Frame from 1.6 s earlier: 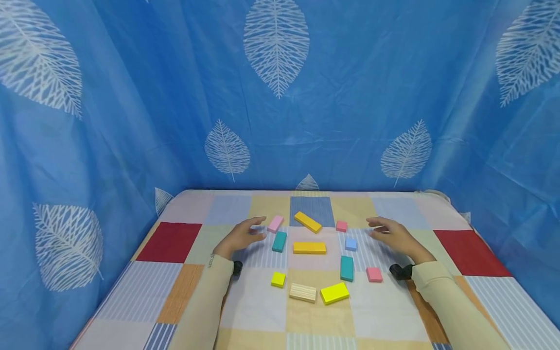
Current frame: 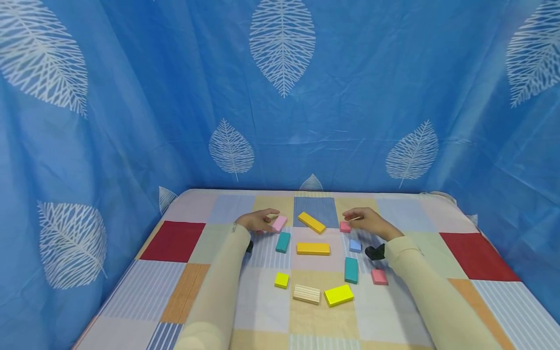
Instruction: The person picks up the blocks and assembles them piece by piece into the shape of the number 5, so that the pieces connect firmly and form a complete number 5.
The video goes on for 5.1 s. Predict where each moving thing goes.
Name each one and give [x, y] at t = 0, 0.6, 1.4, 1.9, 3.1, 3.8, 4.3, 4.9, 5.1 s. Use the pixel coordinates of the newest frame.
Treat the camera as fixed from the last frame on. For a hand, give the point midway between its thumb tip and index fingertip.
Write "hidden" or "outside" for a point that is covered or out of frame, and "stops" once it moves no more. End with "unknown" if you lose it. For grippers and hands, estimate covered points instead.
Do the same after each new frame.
right hand: [347, 221] [340, 219] [325, 226] [322, 230] [326, 223] [327, 223] stops

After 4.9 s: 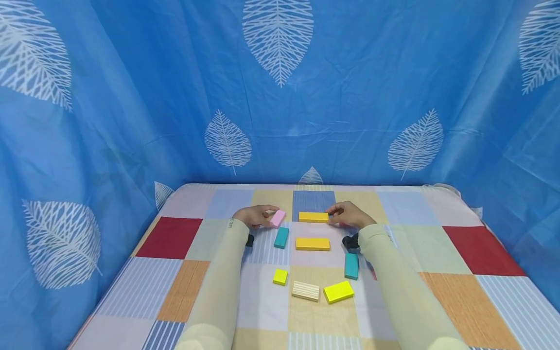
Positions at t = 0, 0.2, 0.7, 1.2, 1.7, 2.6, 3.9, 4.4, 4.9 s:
light pink rectangular block: [278, 218] [278, 218] [279, 218] [283, 218] [291, 218] stops
left hand: [278, 219] [277, 219] [277, 219] [281, 219] [291, 219] stops
right hand: [329, 219] [330, 218] [330, 219] [330, 220] [330, 219] [330, 219] [349, 215] [353, 223] [351, 222]

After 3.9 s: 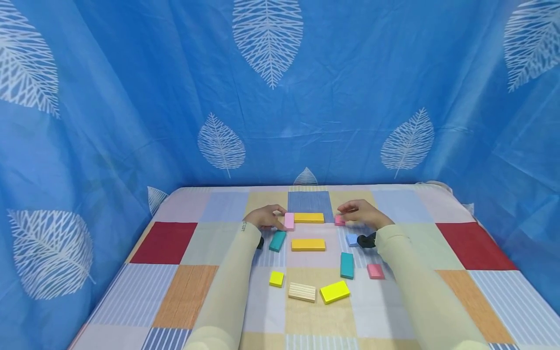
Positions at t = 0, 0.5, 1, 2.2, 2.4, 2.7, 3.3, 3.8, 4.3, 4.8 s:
small pink square block: [339, 221] [340, 220] [339, 219] [330, 218] stops

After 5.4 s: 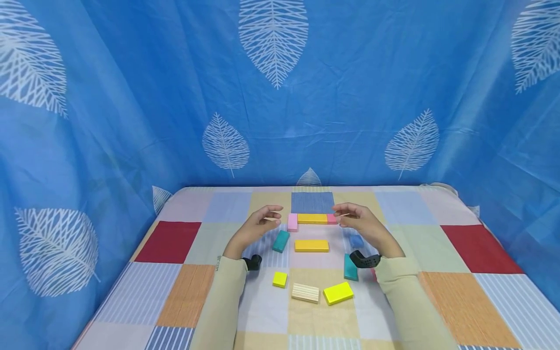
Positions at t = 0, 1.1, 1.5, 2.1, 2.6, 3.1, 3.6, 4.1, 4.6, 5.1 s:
left hand: [282, 216] [279, 228] [277, 235] [277, 240] [278, 241] [282, 242] [286, 243] stops
right hand: [337, 214] [335, 218] [333, 229] [331, 242] [329, 246] [329, 246] [331, 245] [331, 245] [330, 243] [330, 241]

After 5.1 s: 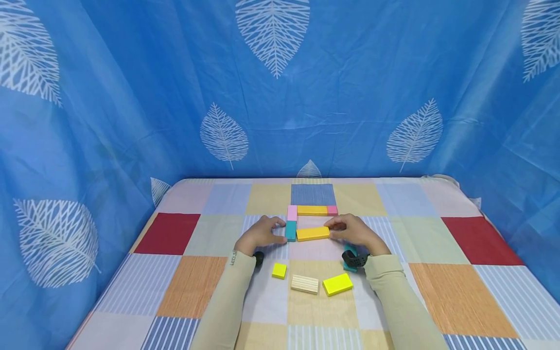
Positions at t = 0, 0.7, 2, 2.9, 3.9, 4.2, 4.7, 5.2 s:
right hand: [330, 233] [329, 231] [330, 232] [329, 233] [334, 219] [347, 217] [362, 226] [362, 232]

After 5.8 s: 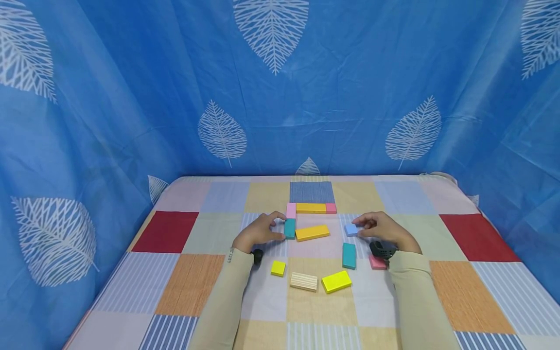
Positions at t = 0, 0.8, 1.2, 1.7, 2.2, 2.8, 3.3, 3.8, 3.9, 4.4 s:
small light blue square block: [351, 229] [343, 232] [341, 232] [338, 232] stops
right hand: [358, 231] [350, 233] [347, 233] [345, 234] [342, 235] [341, 235] [341, 235] [346, 222] [344, 222] [346, 235]

